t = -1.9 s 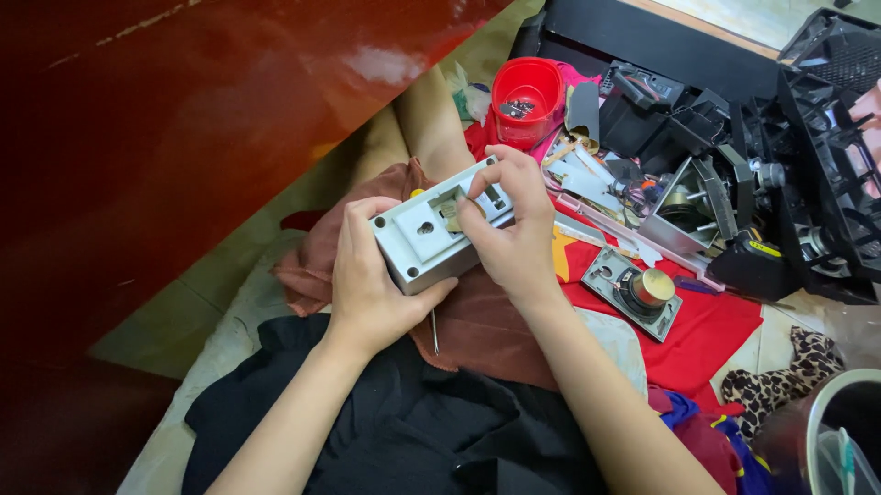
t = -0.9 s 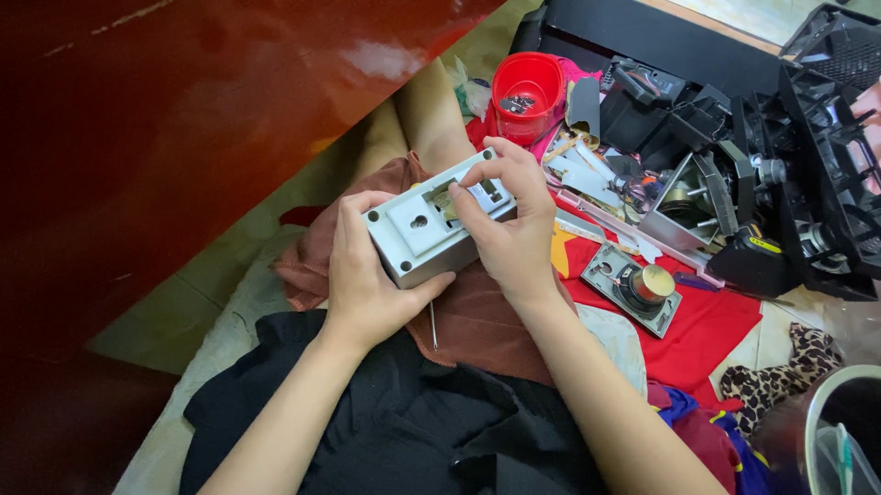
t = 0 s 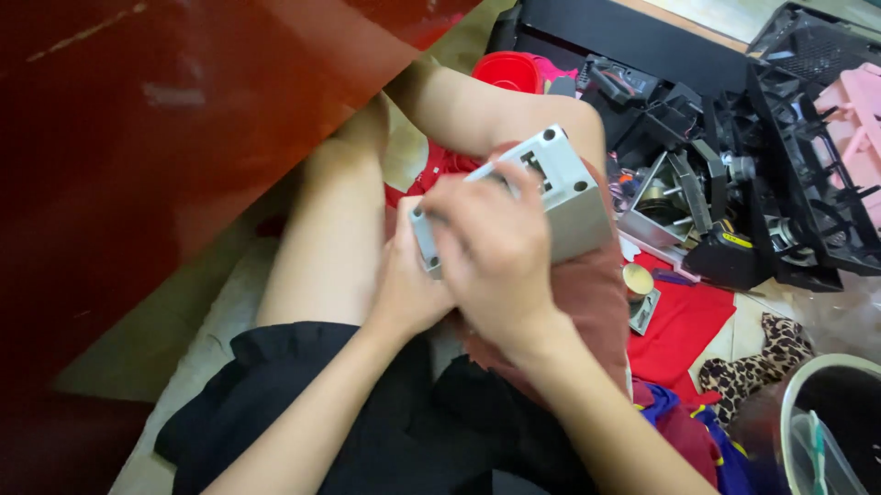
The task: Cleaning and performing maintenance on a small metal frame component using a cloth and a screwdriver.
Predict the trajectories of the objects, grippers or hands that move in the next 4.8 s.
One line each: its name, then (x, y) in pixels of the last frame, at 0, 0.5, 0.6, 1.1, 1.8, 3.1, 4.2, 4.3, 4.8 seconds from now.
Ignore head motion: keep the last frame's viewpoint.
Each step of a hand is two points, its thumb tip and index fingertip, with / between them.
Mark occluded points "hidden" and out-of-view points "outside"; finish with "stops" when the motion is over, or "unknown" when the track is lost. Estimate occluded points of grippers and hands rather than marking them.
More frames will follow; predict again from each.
grey plastic speaker housing: (530, 203) (473, 228) (479, 235) (460, 233) (453, 247) (438, 247) (422, 244) (420, 242) (466, 231)
brown cloth: (578, 296) (578, 296) (578, 296) (578, 296) (578, 296) (578, 296) (578, 296) (578, 296) (457, 377)
small circuit board: hidden hidden hidden hidden (519, 190) (507, 204) (519, 196) (509, 200) (544, 202)
yellow and red screwdriver: (397, 195) (397, 195) (397, 195) (397, 195) hidden (404, 230) (391, 218) stops
left hand: (469, 258)/(438, 207) (477, 296)/(435, 224) (471, 302)/(435, 229) (459, 284)/(429, 228) (422, 272)/(414, 268) (387, 227)/(395, 212) (401, 327)/(382, 338) (419, 375)/(399, 349) (417, 410)/(404, 381)
right hand: (438, 223)/(428, 207) (465, 216)/(459, 203) (457, 211)/(453, 194) (464, 184)/(470, 181) (500, 182)/(497, 175) (493, 186)/(487, 187) (496, 174)/(496, 179) (493, 175)/(489, 181) (525, 187)/(529, 175)

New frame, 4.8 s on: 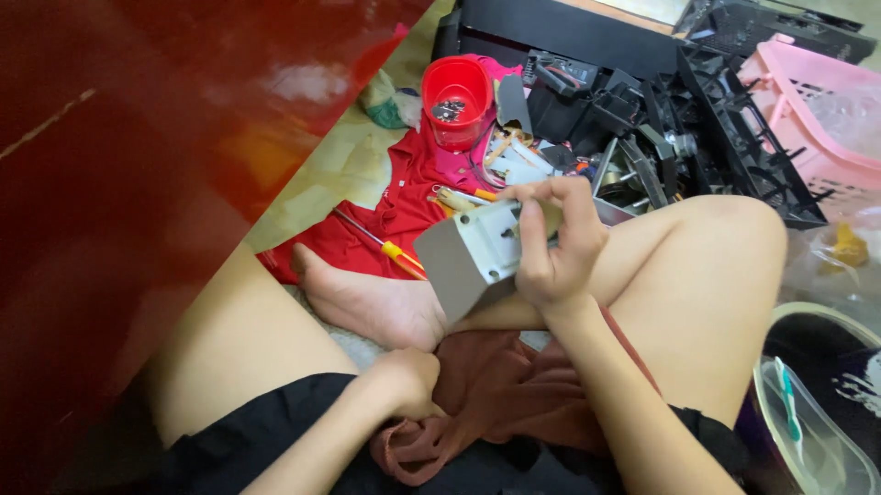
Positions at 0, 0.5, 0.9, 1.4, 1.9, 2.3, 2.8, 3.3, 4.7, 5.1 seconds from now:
grey plastic speaker housing: (478, 254) (515, 232) (513, 221) (559, 193) (527, 216) (524, 222) (541, 214) (525, 219) (457, 197) (451, 203)
brown cloth: (496, 399) (485, 393) (479, 376) (467, 372) (462, 374) (465, 373) (459, 345) (465, 326) (456, 301) (459, 307)
small circuit board: (551, 220) (579, 196) (590, 190) hidden hidden hidden hidden hidden hidden (501, 227)
left hand: (434, 420)/(415, 392) (458, 334)/(454, 343) (437, 309)/(420, 320) (467, 340)/(451, 342) (464, 330)/(451, 334) (471, 332)/(463, 339) (495, 288)/(489, 297) (450, 230)/(431, 254) (408, 228)/(413, 248) (409, 230)/(409, 250)
right hand: (530, 206)/(534, 195) (568, 177)/(564, 181) (573, 176)/(572, 174) (631, 173)/(630, 170) (618, 159)/(604, 153) (591, 172)/(578, 165) (550, 256)/(538, 247) (559, 172)/(533, 170) (507, 209)/(507, 206) (486, 216)/(492, 215)

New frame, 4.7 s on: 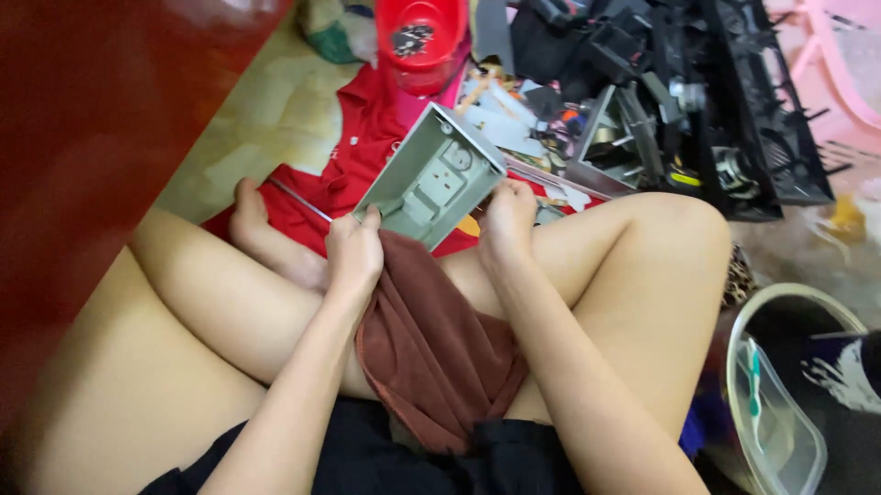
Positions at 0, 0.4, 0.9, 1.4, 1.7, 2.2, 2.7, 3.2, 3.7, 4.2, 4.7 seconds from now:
grey plastic speaker housing: (434, 182) (426, 191) (433, 186) (447, 198) stops
brown cloth: (434, 344) (436, 343) (428, 351) (429, 359) (429, 379) (428, 379) (411, 380) (426, 382) (421, 371) (379, 331) (431, 299)
small circuit board: hidden (490, 229) (435, 238) (446, 235) (445, 246) (449, 258) (431, 305) hidden hidden hidden hidden
left hand: (373, 210)/(381, 230) (375, 211)/(377, 231) (390, 206)/(377, 227) (403, 251)/(375, 274) (387, 290)/(371, 317) (416, 336)/(405, 318) (381, 267)/(384, 277) (436, 363)/(402, 358) (432, 318)/(431, 332) (308, 224)/(308, 244) (432, 260)/(426, 254)
right hand: (495, 183)/(495, 177) (471, 214)/(479, 213) (424, 234)/(434, 232) (439, 231)/(436, 227) (436, 244)/(427, 234) (441, 256)/(432, 249) (391, 335)/(391, 325) (425, 314)/(431, 317) (423, 305)/(414, 282) (450, 378)/(469, 356) (508, 212)/(454, 207)

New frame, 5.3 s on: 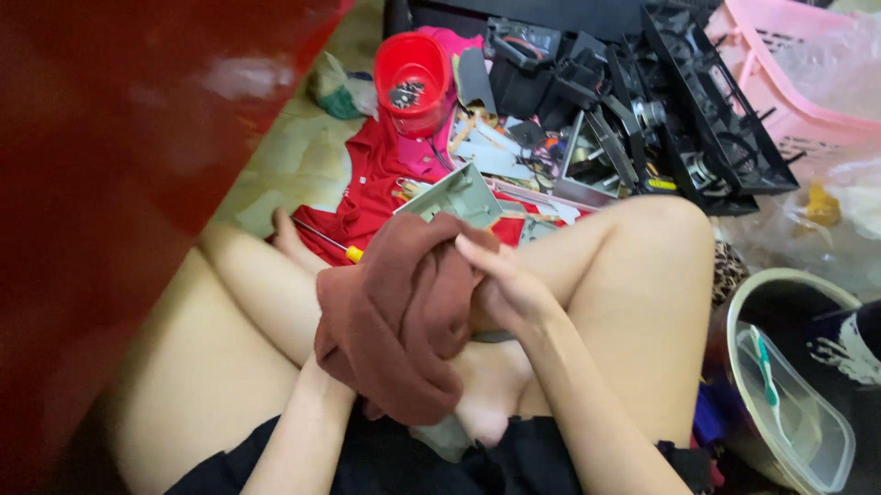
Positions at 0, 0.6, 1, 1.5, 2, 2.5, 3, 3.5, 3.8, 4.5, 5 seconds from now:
brown cloth: (402, 313) (395, 274) (501, 245) (683, 371) (545, 403) (555, 369) stops
small circuit board: hidden hidden hidden hidden hidden (491, 260) (457, 267) (445, 275) (443, 275) hidden hidden
left hand: (428, 261)/(426, 247) (425, 266)/(422, 236) (488, 268)/(489, 221) (607, 333)/(627, 292) (553, 358)/(533, 302) (454, 283)/(441, 276) (463, 282)/(444, 271) (458, 293)/(442, 277) (456, 290)/(442, 275) (446, 282)/(436, 280) (444, 280)/(433, 278)
right hand: (464, 237)/(454, 235) (487, 256)/(446, 245) (691, 189)/(668, 186) (859, 312)/(862, 298) (572, 286)/(552, 259) (477, 261)/(458, 248) (463, 248)/(443, 236) (440, 262)/(419, 251) (442, 261)/(418, 244) (434, 259)/(412, 246) (431, 256)/(414, 252)

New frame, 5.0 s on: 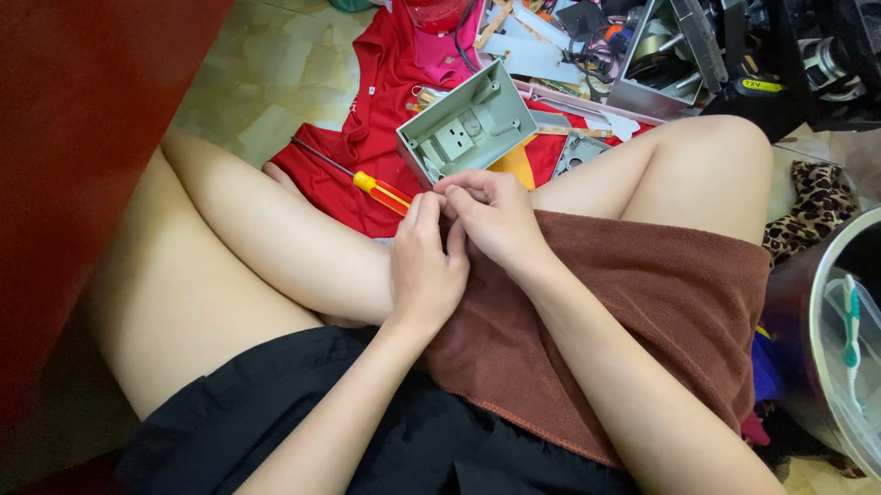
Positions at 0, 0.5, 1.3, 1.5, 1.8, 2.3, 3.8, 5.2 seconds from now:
small circuit board: hidden hidden hidden hidden (369, 170) (355, 184) hidden hidden
left hand: (466, 222)/(454, 220) (466, 222)/(454, 220) (466, 222)/(453, 219) (466, 224)/(454, 223) (354, 187)/(348, 182) (341, 179)/(337, 182) (353, 167)/(360, 162) (361, 142)/(364, 133)
right hand: (453, 193)/(433, 188) (451, 195)/(432, 190) (449, 195)/(431, 192) (449, 195)/(430, 190) (442, 182)/(433, 190) (438, 214)/(428, 207) (431, 225)/(424, 219) (432, 226)/(422, 224)

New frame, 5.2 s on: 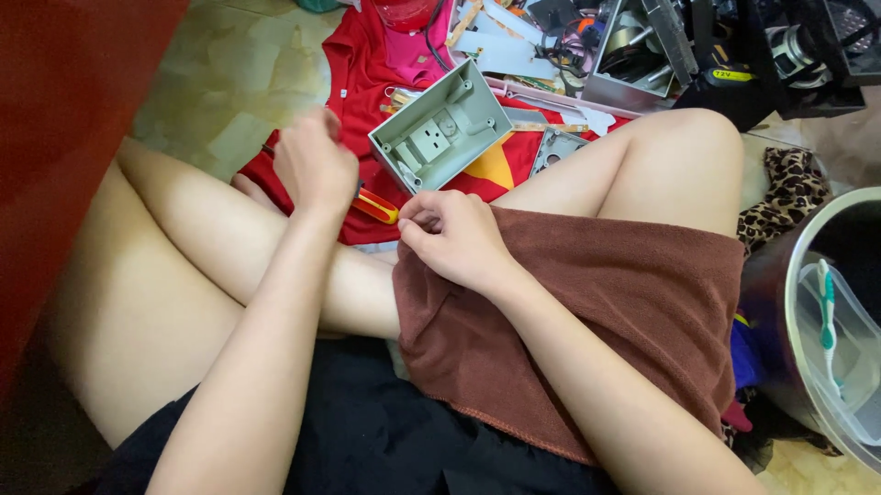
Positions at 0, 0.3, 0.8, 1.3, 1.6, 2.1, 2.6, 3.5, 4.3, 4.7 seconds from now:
grey plastic speaker housing: (440, 128) (440, 128) (439, 129) (368, 69) (357, 71) (351, 71) (350, 72) (347, 71) (340, 78) (340, 78)
grey faceplate with speaker driver: (557, 150) (557, 150) (557, 150) (557, 150) (557, 150) (557, 150) (557, 150) (495, 144) (442, 186) (439, 187)
left hand: (333, 145)/(336, 136) (390, 120)/(371, 151) (385, 154)/(390, 182) (336, 122)/(357, 141) (332, 111)/(359, 135) (320, 103)/(357, 139) (324, 108)/(357, 139) (332, 108)/(360, 142) (334, 194)/(338, 200) (348, 213)/(351, 200)
right hand: (406, 230)/(397, 228) (405, 234)/(397, 231) (406, 232)/(399, 229) (409, 233)/(402, 230) (406, 235)/(399, 232) (493, 159)/(510, 151) (570, 155)/(606, 123) (496, 140)/(537, 94) (442, 175)/(469, 146) (438, 177)/(466, 148)

